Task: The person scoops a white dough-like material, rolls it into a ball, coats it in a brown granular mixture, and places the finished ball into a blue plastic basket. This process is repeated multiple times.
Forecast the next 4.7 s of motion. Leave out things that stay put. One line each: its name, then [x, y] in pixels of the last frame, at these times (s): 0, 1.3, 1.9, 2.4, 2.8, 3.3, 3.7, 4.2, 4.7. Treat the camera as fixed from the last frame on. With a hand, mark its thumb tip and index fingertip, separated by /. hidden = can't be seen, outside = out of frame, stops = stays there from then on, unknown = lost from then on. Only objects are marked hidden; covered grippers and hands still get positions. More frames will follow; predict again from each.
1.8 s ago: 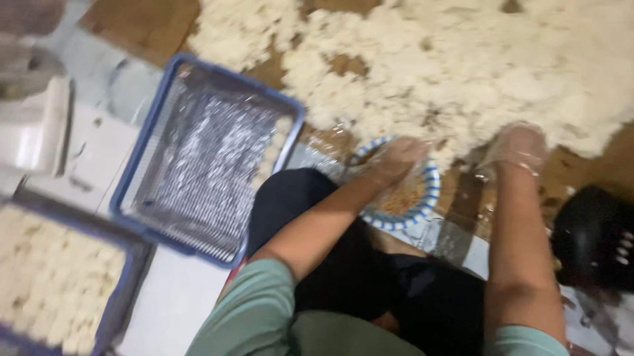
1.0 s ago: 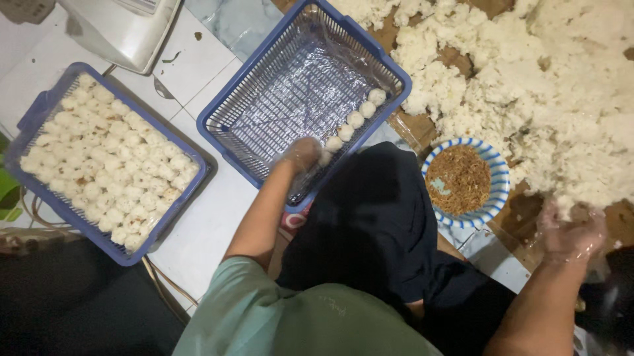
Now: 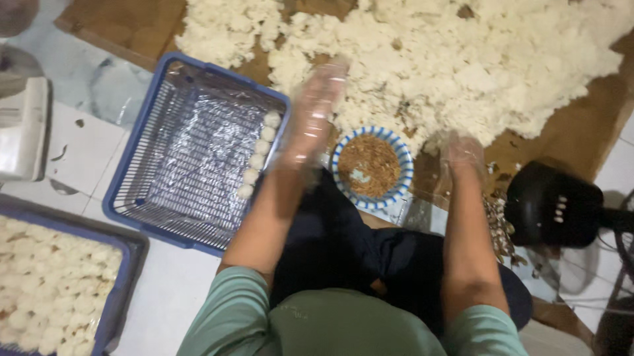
white rice ball: hidden [371, 134] [379, 138] [374, 132] [372, 140] [369, 140] [379, 123] [371, 135] [375, 126]
left hand: [332, 88]/[337, 75] [370, 123]/[376, 116] [373, 118]/[387, 119] [372, 117]/[378, 116] [361, 108]/[377, 126] [367, 106]/[357, 135] [364, 108]/[373, 127] [367, 108]/[362, 126] [369, 111]/[374, 116]
right hand: [452, 128]/[451, 132] [365, 155]/[366, 155] [394, 143]/[391, 135] [367, 179]/[373, 176] [376, 146]/[373, 136] [367, 149]/[369, 139] [393, 122]/[384, 115] [378, 133]/[378, 125] [443, 147]/[442, 143]

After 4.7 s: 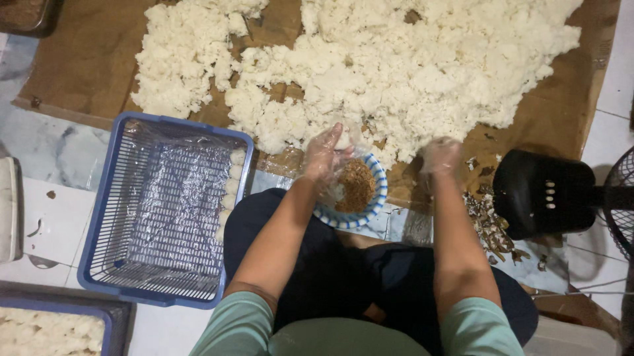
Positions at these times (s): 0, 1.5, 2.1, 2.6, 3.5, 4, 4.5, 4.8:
white rice ball: [343, 140] [348, 161] [197, 141] [227, 237] [219, 247] stops
white rice ball: hidden hidden hidden [451, 145] [349, 148] [342, 140] [352, 155] [349, 149]
left hand: [335, 126]/[344, 130] [353, 147]/[353, 163] [219, 131]/[205, 123] [232, 236]/[225, 235] [341, 130]/[343, 129] [347, 139]/[345, 131] [354, 150]/[361, 138] [340, 134]/[349, 130]
right hand: [422, 145]/[420, 142] [429, 155]/[431, 155] [409, 176]/[413, 161] [456, 134]/[439, 135] [361, 152]/[368, 140] [333, 179]/[337, 174] [357, 149]/[360, 148] [371, 162]/[368, 160]

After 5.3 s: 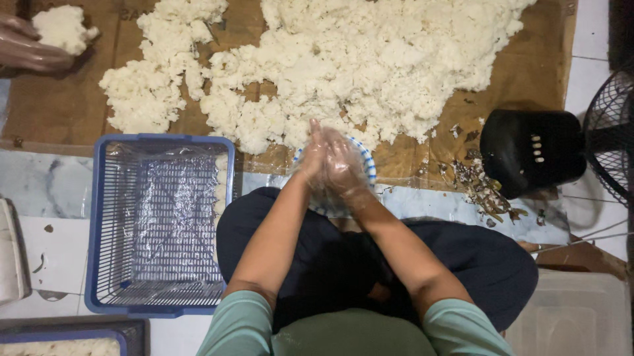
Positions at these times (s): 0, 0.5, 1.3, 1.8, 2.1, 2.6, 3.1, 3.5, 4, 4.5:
white rice ball: [327, 150] [337, 129] [323, 141] [329, 156] [330, 144] [337, 159] [350, 126] [176, 229] [226, 263] [214, 273]
left hand: [316, 121]/[328, 132] [327, 120]/[334, 127] [311, 124]/[328, 130] [333, 132]/[338, 131] [318, 122]/[334, 143] [333, 146]/[340, 145] [363, 121]/[353, 106] [200, 224]/[184, 224] [232, 253]/[226, 254] [294, 130]/[277, 105]
right hand: [323, 155]/[324, 142] [337, 123]/[331, 114] [348, 138]/[348, 131] [326, 153]/[325, 142] [344, 141]/[339, 127] [347, 150]/[343, 148] [395, 130]/[403, 128] [398, 152]/[409, 146] [412, 127]/[421, 124] [399, 129]/[403, 127]

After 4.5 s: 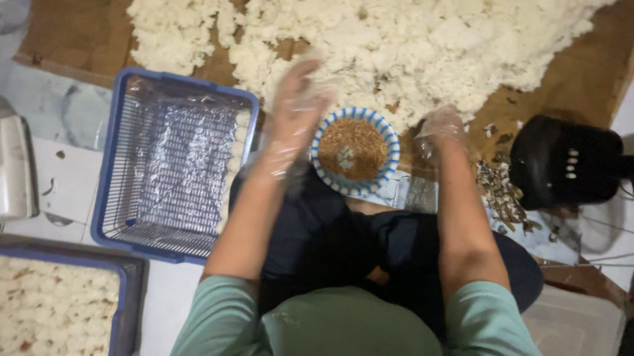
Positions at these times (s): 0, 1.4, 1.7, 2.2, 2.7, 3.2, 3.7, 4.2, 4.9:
white rice ball: hidden [364, 115] [360, 118] [358, 126] [370, 124] [362, 123] [361, 115] [350, 86] [224, 234]
left hand: [329, 97]/[315, 67] [359, 105]/[370, 98] [347, 89]/[367, 95] [353, 94]/[367, 105] [367, 99]/[367, 123] [361, 97]/[361, 102] [352, 87]/[367, 106] [378, 77]/[365, 71] [234, 225]/[222, 223]
right hand: [430, 117]/[434, 116] [376, 122]/[375, 118] [366, 115]/[368, 111] [361, 125]/[358, 121] [375, 105]/[374, 119] [364, 117]/[362, 112] [382, 113]/[379, 101] [383, 124]/[385, 118] [458, 148]/[456, 142]

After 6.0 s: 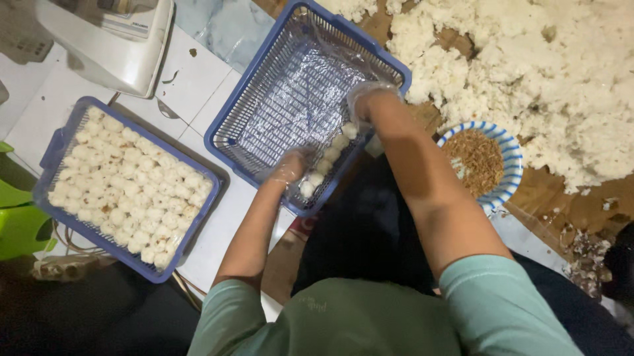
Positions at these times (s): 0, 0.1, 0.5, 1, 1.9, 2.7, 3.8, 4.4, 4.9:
left hand: [316, 160]/[319, 147] [319, 162]/[322, 162] [312, 174]/[319, 167] [387, 115]/[380, 109] [339, 153]/[332, 143] [323, 179]/[316, 172] [428, 1]/[461, 9] [414, 24]/[383, 32] [427, 41]/[416, 56]
right hand: [362, 114]/[364, 111] [362, 118]/[364, 115] [364, 110]/[366, 103] [404, 82]/[408, 70] [408, 73]/[407, 73] [408, 61]/[401, 76] [437, 156]/[435, 143] [437, 93]/[447, 94] [464, 63]/[459, 65]

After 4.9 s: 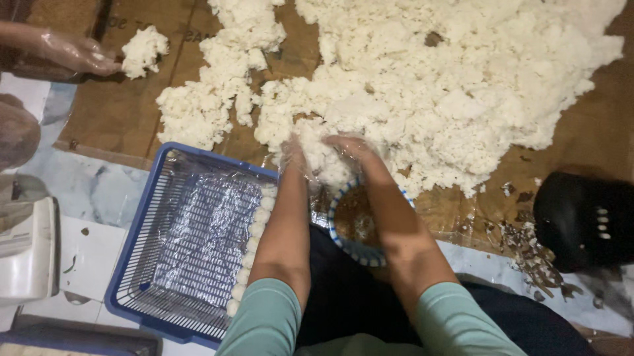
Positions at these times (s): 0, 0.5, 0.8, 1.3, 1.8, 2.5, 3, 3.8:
blue and white striped bowl: [371, 221] [371, 221] [371, 221] [371, 221] [366, 221] [375, 223] [382, 231] [354, 193]
large clump of white rice: [322, 153] [367, 122] [463, 127] hidden hidden hidden hidden hidden
left hand: [289, 125]/[294, 135] [357, 111]/[346, 103] [438, 147]/[439, 131] [419, 180]/[431, 165] [350, 194]/[347, 189] [354, 194]/[353, 190] [358, 194]/[354, 190] [321, 185]/[317, 179]
right hand: [321, 134]/[324, 132] [385, 130]/[374, 123] [484, 139]/[468, 122] [464, 174]/[487, 157] [341, 162]/[338, 154] [423, 175]/[423, 162] [364, 169]/[355, 162] [436, 183]/[426, 173]

